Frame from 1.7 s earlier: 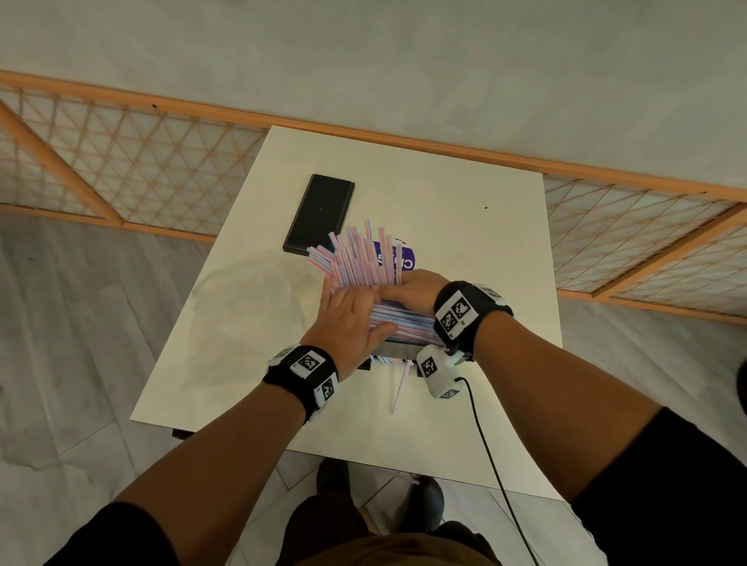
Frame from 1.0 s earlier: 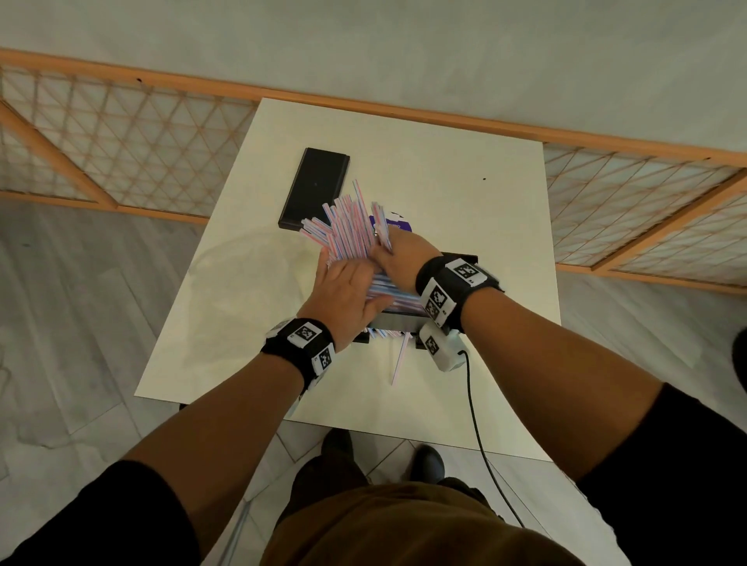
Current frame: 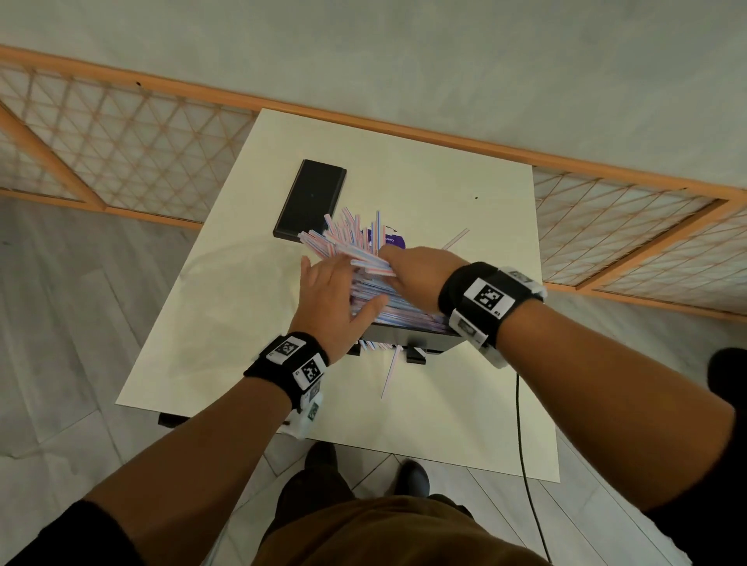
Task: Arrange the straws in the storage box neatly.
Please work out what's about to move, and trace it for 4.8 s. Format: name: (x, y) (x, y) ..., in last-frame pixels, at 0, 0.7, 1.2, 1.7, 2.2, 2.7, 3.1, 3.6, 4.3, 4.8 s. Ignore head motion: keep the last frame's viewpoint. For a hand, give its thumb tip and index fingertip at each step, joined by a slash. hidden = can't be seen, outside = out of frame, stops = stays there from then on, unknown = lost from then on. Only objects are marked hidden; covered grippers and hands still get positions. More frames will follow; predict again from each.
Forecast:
pile of pink and blue striped straws: (373, 286) (375, 283) (379, 287) (381, 287) (380, 291) (380, 291) (380, 291) (380, 291) (371, 294) (403, 302)
single striped straw: (389, 372) (389, 372) (389, 372) (389, 372) (388, 374) (394, 392) (388, 398) hidden hidden hidden
single striped straw: hidden hidden hidden hidden hidden hidden (336, 342) (326, 367) (320, 359) (429, 269)
single striped straw: (453, 240) (453, 240) (453, 240) (453, 240) (453, 240) (453, 240) (453, 240) (453, 240) (453, 240) (434, 249)
small bunch of striped straws: (364, 259) (385, 279) hidden hidden hidden hidden hidden hidden hidden hidden
left hand: (381, 297)/(362, 273) (384, 294)/(357, 259) (384, 316)/(372, 273) (373, 305)/(359, 284) (338, 344)/(327, 346) (350, 338)/(330, 348) (335, 339)/(328, 349) (320, 386)/(312, 396) (285, 407)/(284, 414) (367, 291)/(373, 294)
right hand: (387, 273)/(387, 270) (397, 294)/(405, 278) (404, 317)/(408, 303) (416, 289)/(426, 294) (395, 355)/(395, 369) (395, 409)/(394, 416) (396, 417)/(406, 426) (417, 306)/(421, 308) (409, 313)/(423, 307) (436, 247)/(434, 253)

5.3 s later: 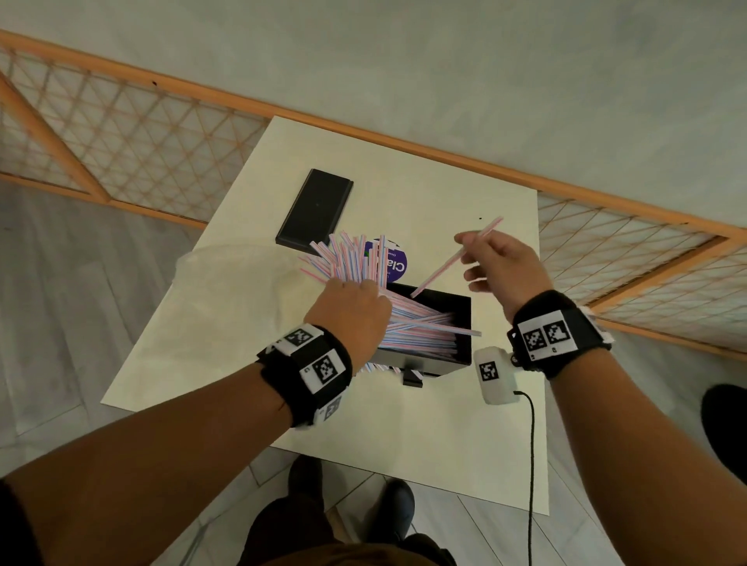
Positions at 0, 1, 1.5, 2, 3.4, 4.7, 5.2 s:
pile of pink and blue striped straws: (403, 317) (373, 297) (375, 298) (374, 299) (383, 312) (379, 308) (364, 307)
small bunch of striped straws: hidden hidden hidden (358, 253) (397, 231) (376, 289) hidden
left hand: (367, 315)/(372, 312) (394, 352)/(390, 296) (373, 343)/(374, 310) (372, 338)/(374, 303) (382, 315)/(375, 303) (350, 317)/(314, 271) (332, 276)/(328, 279)
right hand: (468, 238)/(456, 242) (389, 314)/(396, 317) (383, 290)/(384, 306) (365, 280)/(366, 298) (387, 246)/(396, 260) (401, 276)/(404, 279) (377, 268)/(382, 280)

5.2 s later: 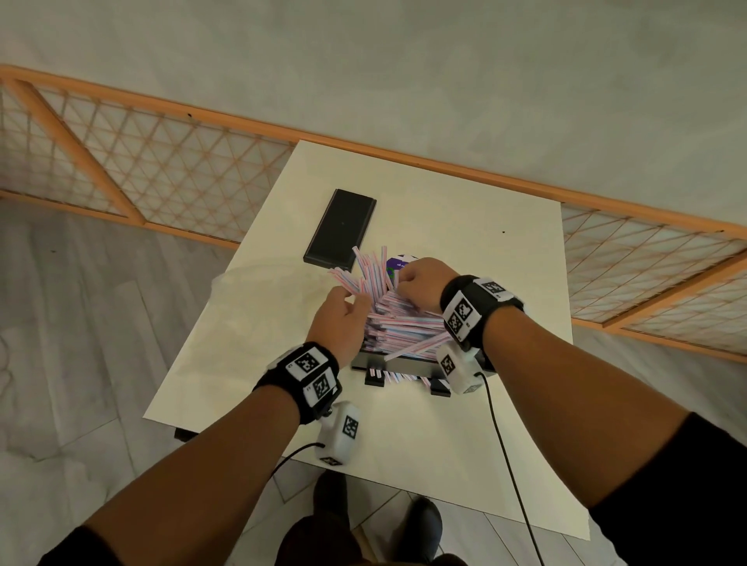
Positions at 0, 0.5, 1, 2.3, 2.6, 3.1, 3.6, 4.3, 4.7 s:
pile of pink and blue striped straws: (394, 324) (396, 317) (402, 318) (433, 327) (425, 325) (384, 317) (430, 324) (430, 324) (411, 324)
small bunch of striped straws: hidden (375, 273) (377, 271) (490, 217) (423, 277) (381, 303) hidden hidden hidden
single striped straw: hidden hidden hidden hidden hidden hidden (419, 280) (429, 272) (449, 288)
left hand: (363, 294)/(358, 297) (410, 326)/(350, 266) (422, 361)/(419, 327) (413, 336)/(413, 321) (413, 340)/(401, 312) (401, 343)/(363, 279) (413, 342)/(394, 294) (418, 336)/(400, 294) (418, 338)/(403, 302)
right hand: (406, 286)/(412, 297) (374, 285)/(398, 288) (373, 282)/(387, 285) (484, 201)/(491, 217) (433, 286)/(435, 285) (391, 316)/(389, 298) (425, 278)/(428, 281) (435, 235)/(433, 243) (413, 308)/(403, 304)

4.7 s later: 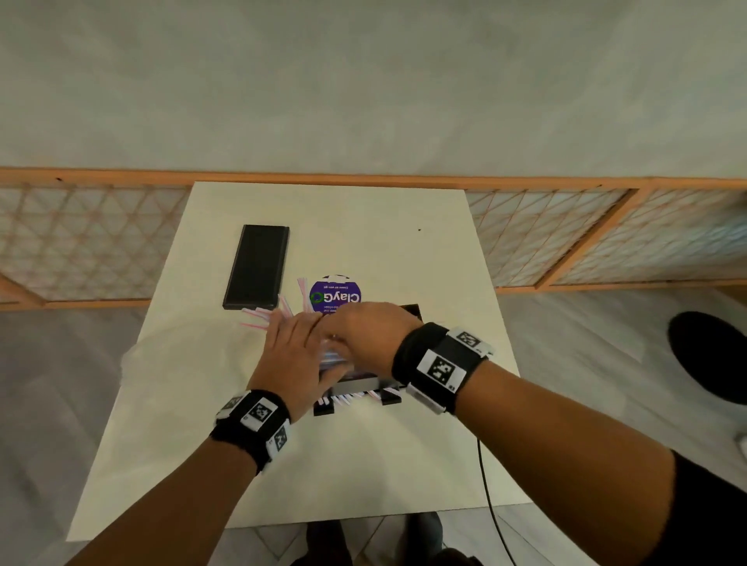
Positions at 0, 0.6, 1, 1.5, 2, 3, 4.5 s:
pile of pink and blue striped straws: (336, 354) (384, 331) (353, 339) (349, 342) (323, 343) (310, 352) (310, 352)
single striped straw: (361, 310) (395, 325) (397, 324) hidden hidden hidden hidden
handful of striped straws: hidden hidden hidden hidden (286, 310) (278, 306) (314, 217)
left hand: (347, 364)/(327, 330) (334, 368)/(318, 320) (332, 365)/(306, 320) (339, 361)/(311, 314) (307, 352)/(271, 319) (276, 308)/(282, 321) (353, 374)/(341, 344)
right hand: (329, 340)/(320, 337) (315, 357)/(298, 337) (332, 350)/(321, 323) (390, 340)/(384, 331) (349, 337)/(354, 343) (286, 319)/(299, 325) (293, 190)/(304, 203)

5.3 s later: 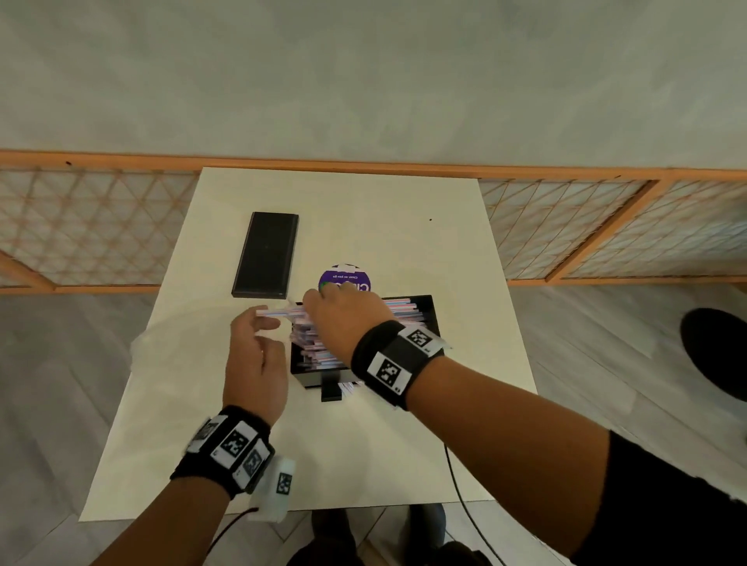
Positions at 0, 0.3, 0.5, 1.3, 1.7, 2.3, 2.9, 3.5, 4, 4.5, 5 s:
pile of pink and blue striped straws: (321, 343) (321, 343) (321, 343) (321, 343) (321, 343) (321, 343) (314, 340) (328, 339) (339, 341) (339, 341) (355, 345)
handful of striped straws: (321, 312) (314, 301) (312, 241) (351, 231) (396, 189) (324, 316) hidden hidden hidden hidden hidden
small bunch of striped straws: hidden hidden hidden hidden hidden hidden hidden (314, 318) (275, 292) (302, 262) (349, 315)
left hand: (269, 343)/(268, 314) (268, 330)/(277, 302) (290, 340)/(298, 314) (367, 324)/(353, 289) (328, 320)/(333, 310) (258, 346)/(273, 318) (297, 299)/(293, 287) (300, 308)/(299, 305) (249, 257)/(252, 257) (268, 247)/(269, 242) (374, 383)/(341, 311)
right hand: (321, 316)/(316, 301) (309, 307)/(305, 289) (300, 249)/(309, 242) (321, 195)/(336, 214) (373, 146)/(378, 172) (324, 321)/(324, 311) (329, 321)/(330, 289) (343, 322)/(342, 313) (317, 315)/(332, 275) (313, 277)/(318, 277) (343, 327)/(340, 322)

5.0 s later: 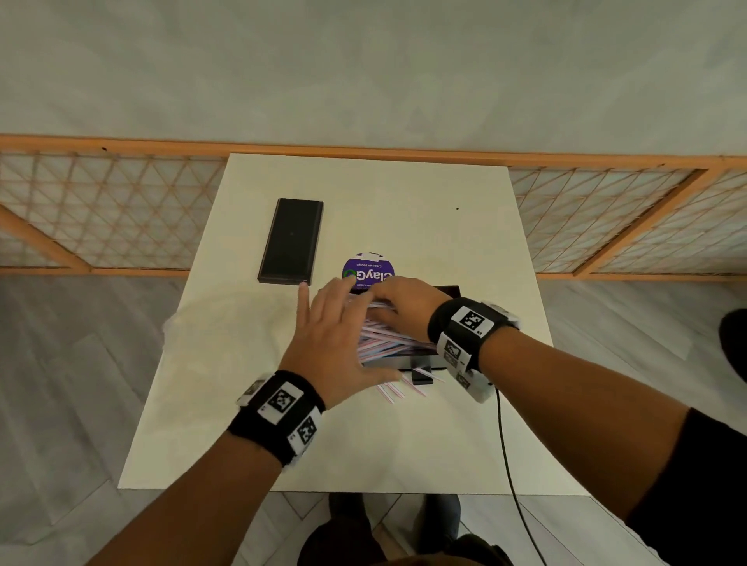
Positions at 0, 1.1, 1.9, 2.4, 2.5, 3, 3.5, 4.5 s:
pile of pink and blue striped straws: (383, 333) (387, 320) (385, 319) (387, 321) (386, 323) (393, 318) stops
few loose striped straws: (397, 389) (397, 389) (397, 389) (397, 389) (397, 389) (397, 389) (383, 381) (365, 378)
left hand: (400, 372)/(368, 299) (381, 338)/(369, 297) (369, 314)/(366, 286) (365, 306)/(360, 274) (358, 301)/(351, 270) (336, 315)/(315, 280) (355, 356)/(344, 314) (344, 353)/(338, 313)
right hand: (369, 314)/(366, 310) (397, 345)/(402, 314) (396, 333)/(397, 299) (408, 335)/(398, 306) (408, 331)/(400, 299) (409, 369)/(420, 381) (376, 383)/(392, 372) (363, 370)/(365, 378)

